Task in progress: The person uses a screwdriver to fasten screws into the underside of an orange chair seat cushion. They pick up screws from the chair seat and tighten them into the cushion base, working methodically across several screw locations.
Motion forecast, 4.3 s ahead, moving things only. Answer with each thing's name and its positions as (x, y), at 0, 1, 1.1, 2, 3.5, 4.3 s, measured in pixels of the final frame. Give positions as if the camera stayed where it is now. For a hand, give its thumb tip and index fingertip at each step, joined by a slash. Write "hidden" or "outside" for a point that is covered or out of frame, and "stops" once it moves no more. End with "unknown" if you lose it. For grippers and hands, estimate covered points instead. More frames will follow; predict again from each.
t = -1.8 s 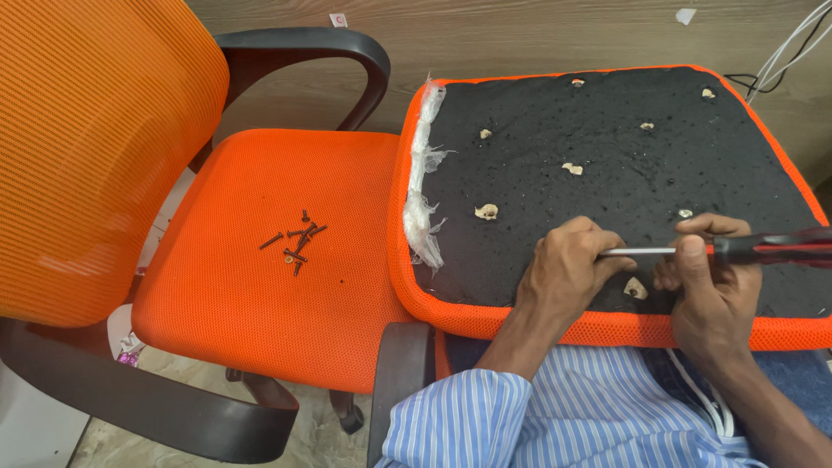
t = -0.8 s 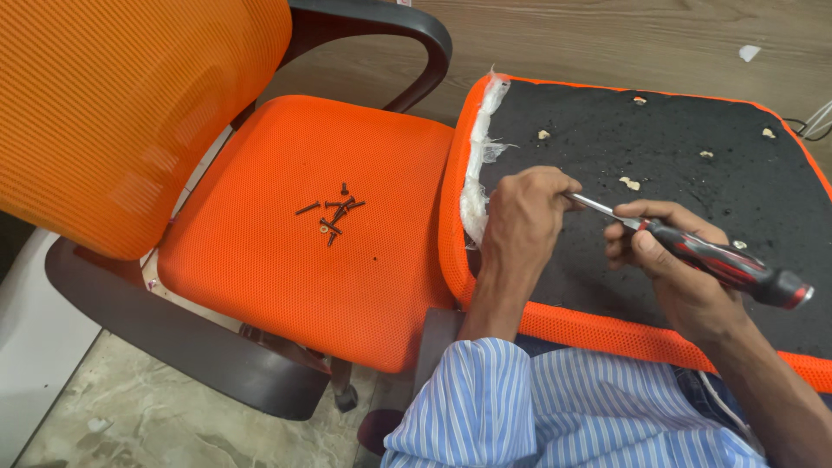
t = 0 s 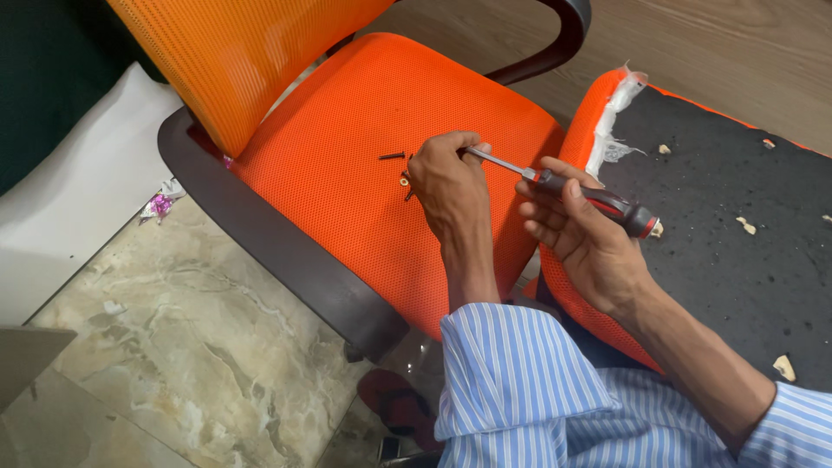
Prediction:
orange seat cushion with black underside: (709, 241) (709, 241) (709, 241) (709, 241) (750, 276) (749, 275)
red and black screwdriver: (572, 192) (624, 192) (633, 190) (769, 211) (764, 286) (761, 286)
left hand: (474, 145)/(470, 138) (509, 125)/(505, 108) (522, 129)/(517, 121) (632, 141)/(622, 140) (602, 196)/(638, 157) (620, 204)/(633, 170)
right hand: (575, 184)/(544, 165) (611, 186)/(587, 163) (621, 184)/(598, 164) (747, 204)/(721, 181) (725, 287)/(742, 251) (723, 286)/(738, 251)

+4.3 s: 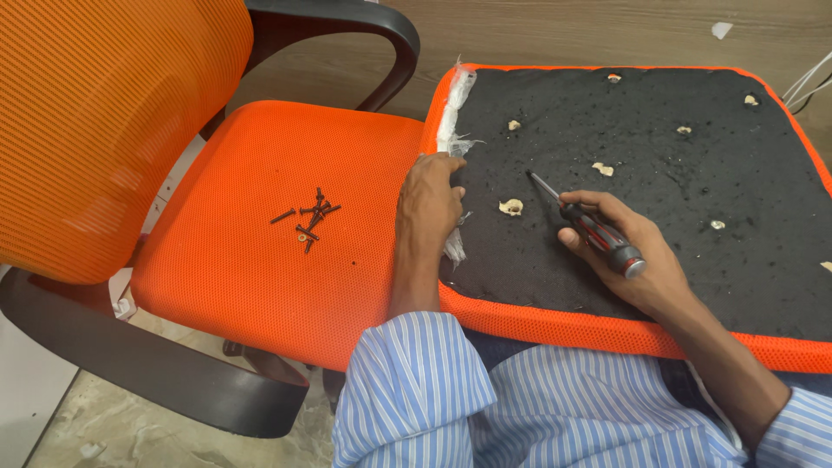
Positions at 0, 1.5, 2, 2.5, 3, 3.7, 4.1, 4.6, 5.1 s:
red and black screwdriver: (590, 226) (603, 225) (600, 223) (595, 235) (605, 250) (691, 200) (686, 203) (641, 226) (635, 230)
left hand: (461, 193)/(459, 159) (478, 197)/(481, 176) (471, 202)/(481, 173) (469, 201)/(469, 160) (463, 191)/(449, 151) (527, 227)/(495, 207) (594, 269)/(543, 256) (520, 192)/(499, 171) (457, 172)/(438, 161)
right hand: (558, 240)/(566, 201) (572, 233)/(578, 199) (572, 228)/(577, 198) (564, 242)/(570, 206) (575, 251)/(593, 219) (657, 214)/(666, 174) (655, 206)/(672, 173) (614, 230)/(631, 199) (610, 234)/(625, 205)

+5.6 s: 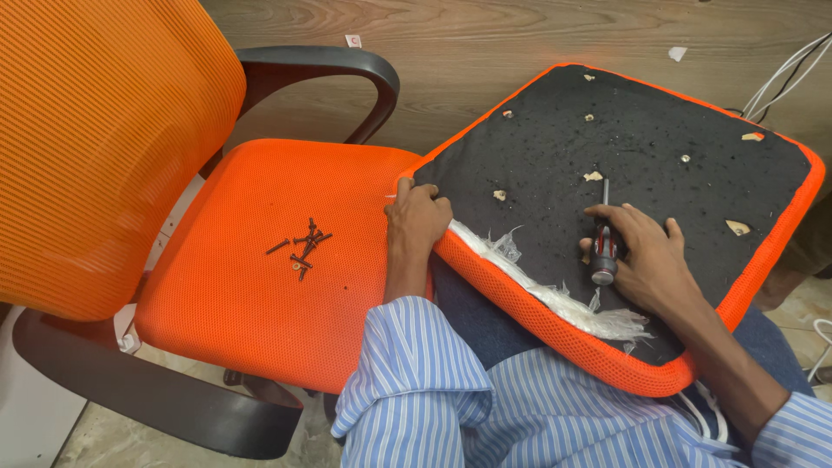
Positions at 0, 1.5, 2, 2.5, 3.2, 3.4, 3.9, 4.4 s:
orange seat cushion with black underside: (611, 212) (615, 215) (616, 221) (616, 204) (622, 227) stops
red and black screwdriver: (605, 238) (651, 216) (603, 274) (659, 244) (689, 200) (659, 214) (624, 250) (632, 248)
left hand: (440, 207)/(433, 193) (475, 219)/(448, 213) (476, 210)/(452, 181) (499, 244)/(467, 208) (579, 303)/(567, 325) (550, 277)/(540, 277) (519, 226)/(507, 200) (503, 216)/(499, 216)
right hand: (581, 250)/(592, 216) (639, 248)/(623, 202) (594, 294)/(599, 261) (665, 256)/(654, 223) (663, 207)/(660, 185) (633, 217)/(628, 196) (595, 253)/(604, 223) (605, 260)/(605, 232)

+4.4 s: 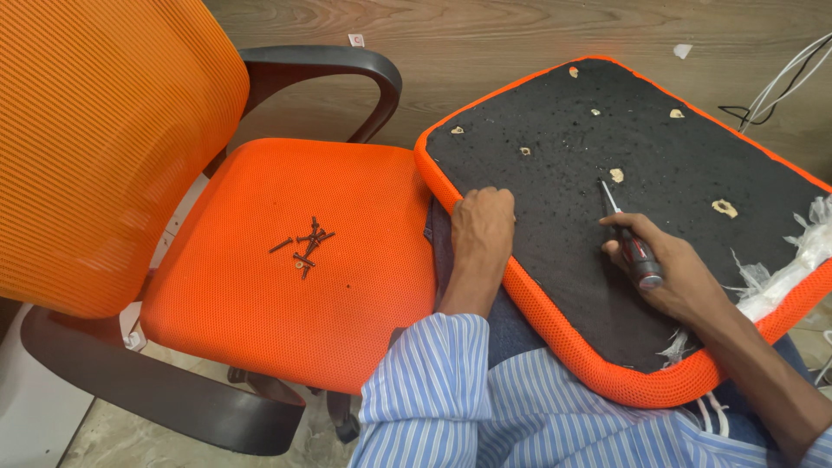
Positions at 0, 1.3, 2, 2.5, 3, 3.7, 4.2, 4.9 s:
orange seat cushion with black underside: (621, 221) (600, 214) (605, 216) stops
red and black screwdriver: (632, 242) (709, 213) (640, 208) (647, 225) (649, 224) (597, 183) (548, 175) (556, 174)
left hand: (504, 212)/(501, 211) (525, 247)/(453, 216) (526, 255)/(527, 241) (527, 263)/(531, 245) (530, 257)/(530, 247) (543, 251)/(539, 245) stops
right hand: (605, 254)/(606, 226) (717, 256)/(687, 190) (629, 213)/(644, 187) (629, 233)/(651, 207) (627, 235)/(651, 207) (557, 206)/(609, 179) (521, 197)/(565, 167) (533, 210)/(552, 185)

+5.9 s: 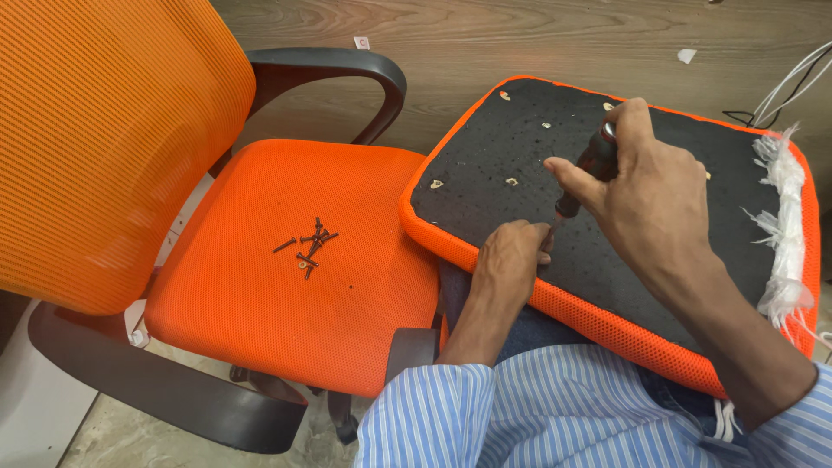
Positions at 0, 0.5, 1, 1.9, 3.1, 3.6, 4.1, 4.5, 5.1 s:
red and black screwdriver: (588, 175) (584, 181) (573, 180) (566, 182) (565, 178) (572, 177) (598, 183) (642, 196) (665, 213)
left hand: (542, 247)/(541, 245) (545, 257)/(539, 255) (555, 256)/(554, 235) (544, 252)/(545, 247) (548, 246)/(543, 227) (546, 247)/(540, 229) (554, 248)/(546, 244) (549, 272)/(550, 224) (551, 292)/(535, 228)
right hand: (551, 166)/(615, 127) (557, 172)/(601, 139) (550, 178)/(587, 132) (549, 188)/(570, 147) (536, 179)/(587, 165) (545, 181)/(582, 172) (568, 188)/(599, 180) (629, 176)/(649, 178) (685, 190)/(693, 195)

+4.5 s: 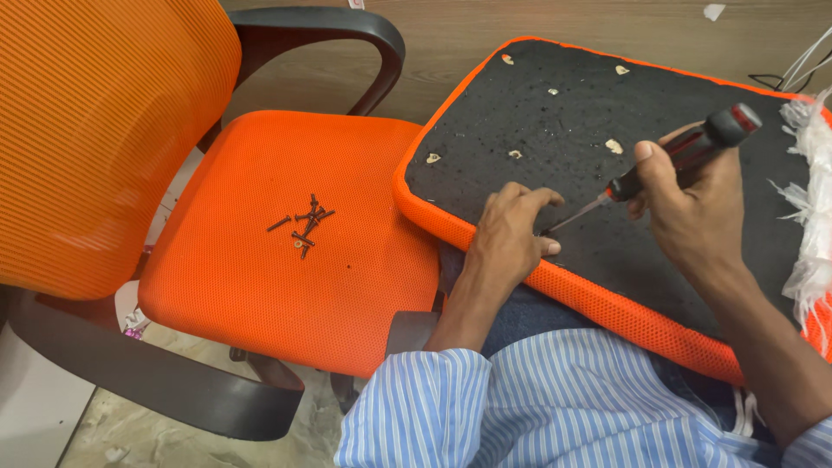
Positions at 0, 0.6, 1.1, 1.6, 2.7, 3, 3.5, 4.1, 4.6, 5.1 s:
red and black screwdriver: (657, 169) (682, 187) (670, 194) (671, 196) (654, 189) (656, 190) (651, 190) (662, 185) (657, 181) (667, 186)
left hand: (554, 252)/(556, 201) (555, 272)/(539, 205) (556, 266)/(539, 215) (557, 270)/(555, 231) (554, 226)/(544, 224) (556, 225)/(546, 220) (558, 241)/(551, 233) (560, 243)/(552, 234) (568, 245)/(558, 237) (562, 241)/(556, 234)
right hand: (644, 147)/(665, 149) (705, 161)/(714, 166) (687, 168)/(696, 175) (697, 173)/(706, 174) (679, 156)/(673, 179) (680, 157)/(674, 181) (667, 158)/(664, 173) (596, 222)/(630, 159) (588, 217)/(614, 177) (586, 221)/(602, 185)

